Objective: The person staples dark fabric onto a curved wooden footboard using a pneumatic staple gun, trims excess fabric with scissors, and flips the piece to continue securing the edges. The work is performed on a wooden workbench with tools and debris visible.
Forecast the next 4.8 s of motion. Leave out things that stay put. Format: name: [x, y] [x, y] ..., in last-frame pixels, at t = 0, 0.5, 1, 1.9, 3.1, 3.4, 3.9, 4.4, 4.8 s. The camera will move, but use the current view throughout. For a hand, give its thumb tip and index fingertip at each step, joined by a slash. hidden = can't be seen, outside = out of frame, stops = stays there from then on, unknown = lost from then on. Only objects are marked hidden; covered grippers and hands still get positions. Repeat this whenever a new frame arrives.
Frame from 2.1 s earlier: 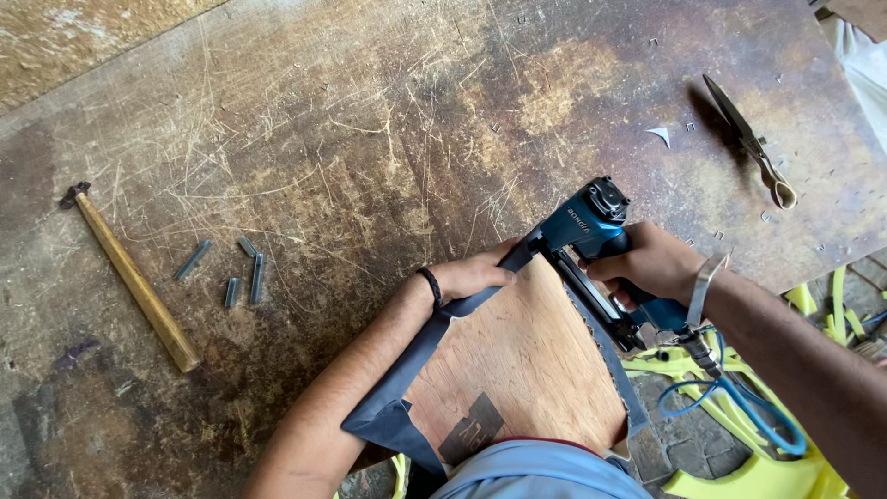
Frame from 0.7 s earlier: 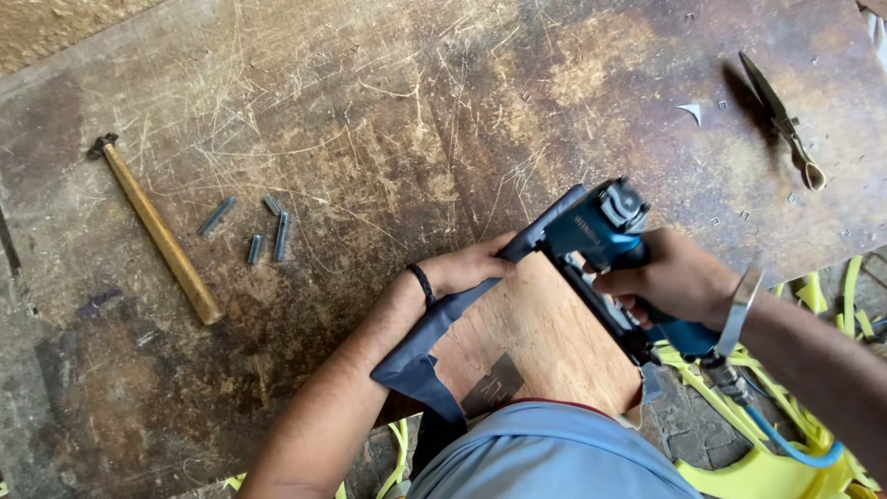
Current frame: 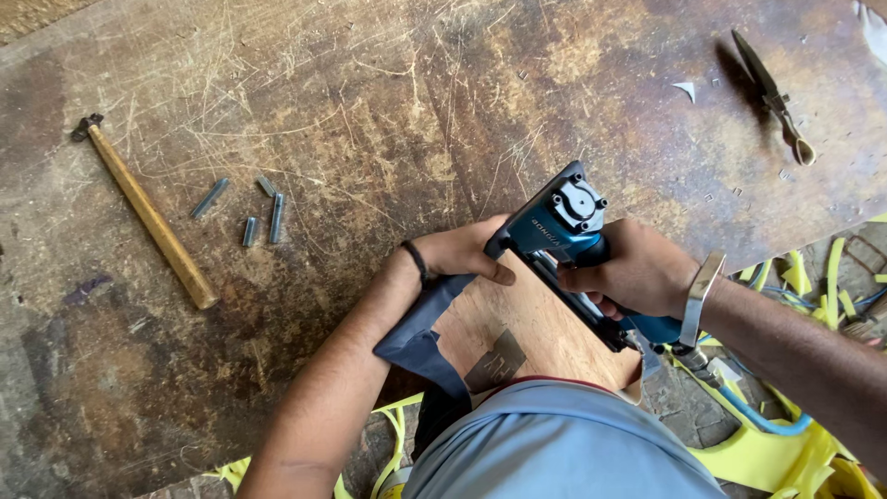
blue pneumatic staple gun: [579, 249] [553, 301] [519, 267] [466, 296] [754, 195] [754, 195] [754, 195] [754, 195] [672, 183]
triangular wooden panel covered in dark fabric: [510, 316] [510, 305] [526, 310] [510, 271] [584, 222] [606, 206] [544, 195] [516, 189] [514, 205]
left hand: [515, 287]/[539, 219] [473, 298]/[493, 251] [480, 297]/[476, 255] [401, 269]/[459, 262] outside outside/[629, 5] [546, 160]/[468, 94] [471, 99]/[427, 24] [464, 118]/[440, 77]
right hand: [558, 281]/[584, 293] [547, 330]/[575, 338] [515, 293]/[545, 301] [473, 330]/[506, 333] [639, 187]/[622, 183] [607, 130]/[608, 169] [535, 152]/[544, 187] [556, 149]/[563, 142] [648, 217]/[690, 175]

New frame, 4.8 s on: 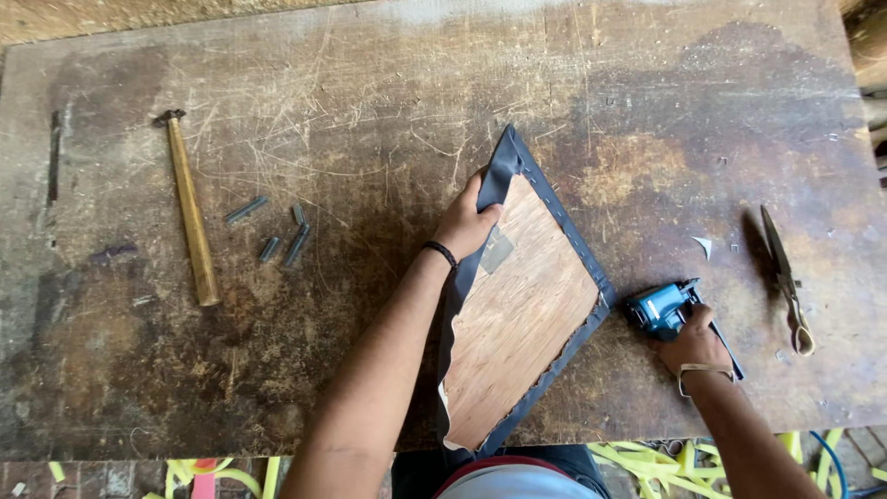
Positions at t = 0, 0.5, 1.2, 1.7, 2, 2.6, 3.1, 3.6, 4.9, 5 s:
blue pneumatic staple gun: [676, 316] [619, 195] [586, 196] [608, 217] [695, 256] [688, 313] [688, 313] [688, 313] [620, 292] [623, 300]
triangular wooden panel covered in dark fabric: [521, 294] [512, 306] [507, 310] [512, 310] [534, 309] [513, 358] [517, 324] [523, 311] [507, 329] [512, 336]
left hand: [497, 208]/[487, 169] [509, 210]/[496, 158] [509, 223]/[498, 169] [522, 242]/[504, 181] [492, 324]/[482, 280] [511, 263]/[526, 268] [525, 247]/[550, 269] [560, 262]/[569, 245] [557, 276]/[576, 247] [555, 281]/[574, 245]
right hand: [650, 341]/[698, 313] [610, 228]/[636, 220] [583, 220]/[607, 213] [583, 244]/[605, 243] [684, 290]/[700, 260] [560, 237]/[542, 276] [566, 261]/[565, 283] [570, 267]/[567, 289] [630, 298]/[624, 297] [629, 296]/[623, 294]

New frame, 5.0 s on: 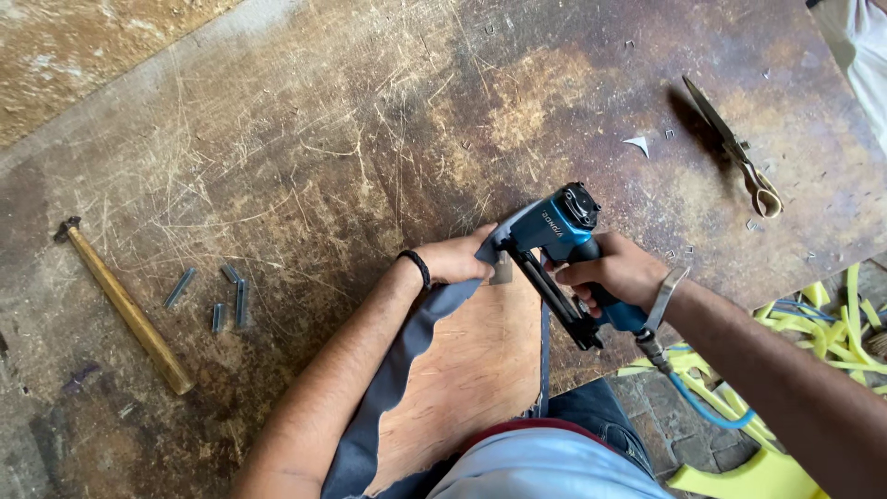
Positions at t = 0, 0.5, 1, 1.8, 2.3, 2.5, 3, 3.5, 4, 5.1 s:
blue pneumatic staple gun: [574, 255] [560, 284] [528, 305] [518, 291] [503, 306] [501, 350] [621, 271] [657, 302] [685, 307] [682, 289]
triangular wooden panel covered in dark fabric: [457, 358] [446, 354] [438, 365] [440, 371] [434, 372] [427, 377] [438, 341] [429, 328] stops
left hand: [489, 273]/[501, 222] [441, 264]/[473, 248] [441, 304]/[444, 255] [445, 327]/[448, 252] [368, 337]/[406, 302] [317, 370]/[372, 337] [357, 376]/[357, 340] [589, 355]/[580, 279] [625, 420]/[612, 372] [607, 250]/[617, 232]
right hand: [558, 277]/[555, 272] [545, 318]/[545, 312] [532, 346]/[548, 348] [506, 337]/[504, 329] [493, 367]/[493, 360] [486, 412]/[505, 408] [584, 324]/[581, 303] [642, 359]/[611, 304] [718, 347]/[692, 306] [743, 333]/[707, 294]

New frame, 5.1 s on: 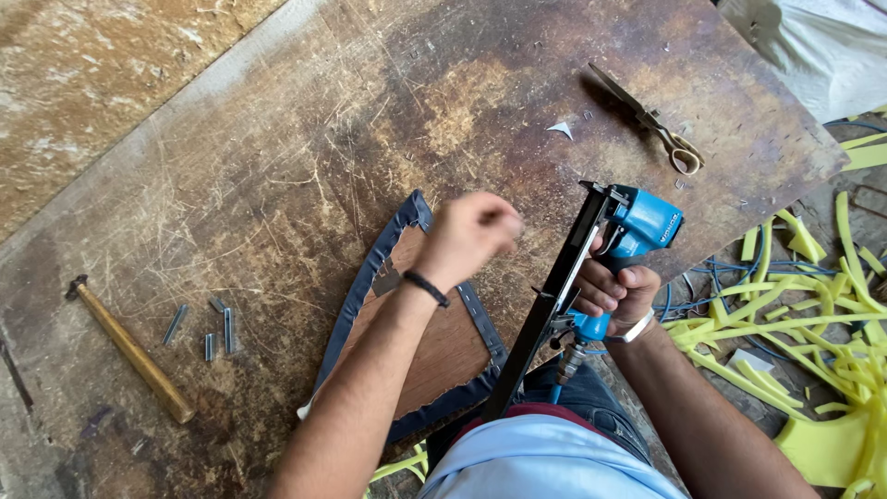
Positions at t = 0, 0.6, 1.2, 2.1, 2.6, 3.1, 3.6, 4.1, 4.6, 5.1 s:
blue pneumatic staple gun: [610, 256] [543, 255] [520, 295] [477, 328] [465, 282] [437, 282] [440, 345] [436, 331] [422, 317] [409, 343]
triangular wooden panel covered in dark fabric: [423, 340] [423, 340] [424, 336] [434, 359] [436, 348] [433, 337] [415, 324] [421, 317] [427, 311] [409, 319]
left hand: [505, 224]/[514, 208] [471, 264]/[511, 281] [357, 391]/[323, 388] [347, 317]/[363, 281] [365, 336]/[362, 285] [377, 338]/[362, 277] [290, 375]/[338, 337] [340, 387]/[337, 326] [352, 379]/[339, 314] [279, 415]/[319, 354]
right hand: [630, 274]/[597, 247] [553, 271]/[517, 247] [504, 325]/[518, 326] [459, 362]/[457, 349] [448, 326]/[450, 316] [422, 332]/[428, 321] [421, 391]/[442, 379] [416, 388]/[435, 379] [392, 378]/[411, 371] [379, 404]/[399, 393]

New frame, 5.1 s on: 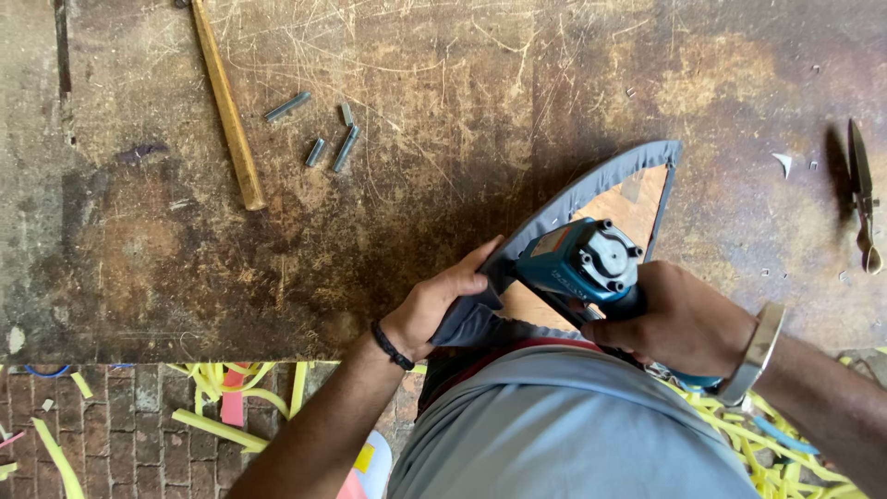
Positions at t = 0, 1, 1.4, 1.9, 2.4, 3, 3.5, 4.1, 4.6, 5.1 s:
blue pneumatic staple gun: [596, 284] [607, 296] [648, 245] [726, 235] [747, 236] [802, 249] stops
triangular wooden panel covered in dark fabric: [561, 256] [555, 263] [554, 271] [582, 259] [581, 228] [524, 193] [547, 245] [683, 448] outside outside
left hand: [483, 280]/[512, 240] [439, 231]/[497, 245] [438, 228]/[495, 242] [459, 253]/[490, 256] [441, 299]/[447, 286] [403, 277]/[400, 224] [394, 261]/[411, 196] [634, 325]/[682, 288] [576, 409]/[610, 406] [524, 308]/[554, 303]
right hand: [585, 331]/[607, 332] [603, 356]/[620, 344] [613, 285]/[607, 270] [702, 255]/[720, 263] [747, 241]/[776, 221] [680, 273]/[710, 249] [639, 348]/[668, 302] outside outside outside

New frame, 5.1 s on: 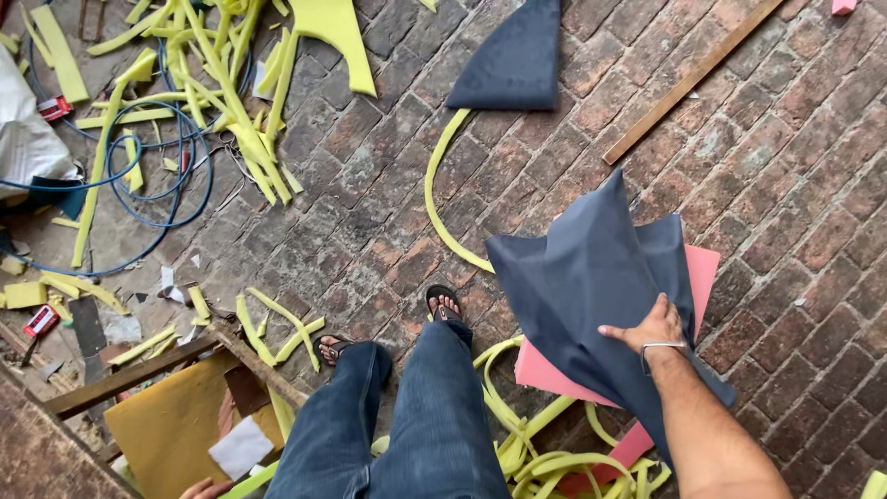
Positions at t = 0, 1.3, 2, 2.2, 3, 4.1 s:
blue pneumatic staple gun: [11, 328] [11, 328] [11, 328] [11, 328] [6, 298] outside
long curved panel draped in dark fabric: [603, 298] [444, 295] outside outside [204, 493] outside
left hand: [265, 451]/[249, 421] [364, 422]/[340, 403] outside outside outside outside
right hand: [602, 330]/[671, 288] [357, 278]/[372, 219] [73, 463]/[129, 409] [111, 489]/[153, 444] [51, 292]/[19, 284] [2, 336]/[9, 324]

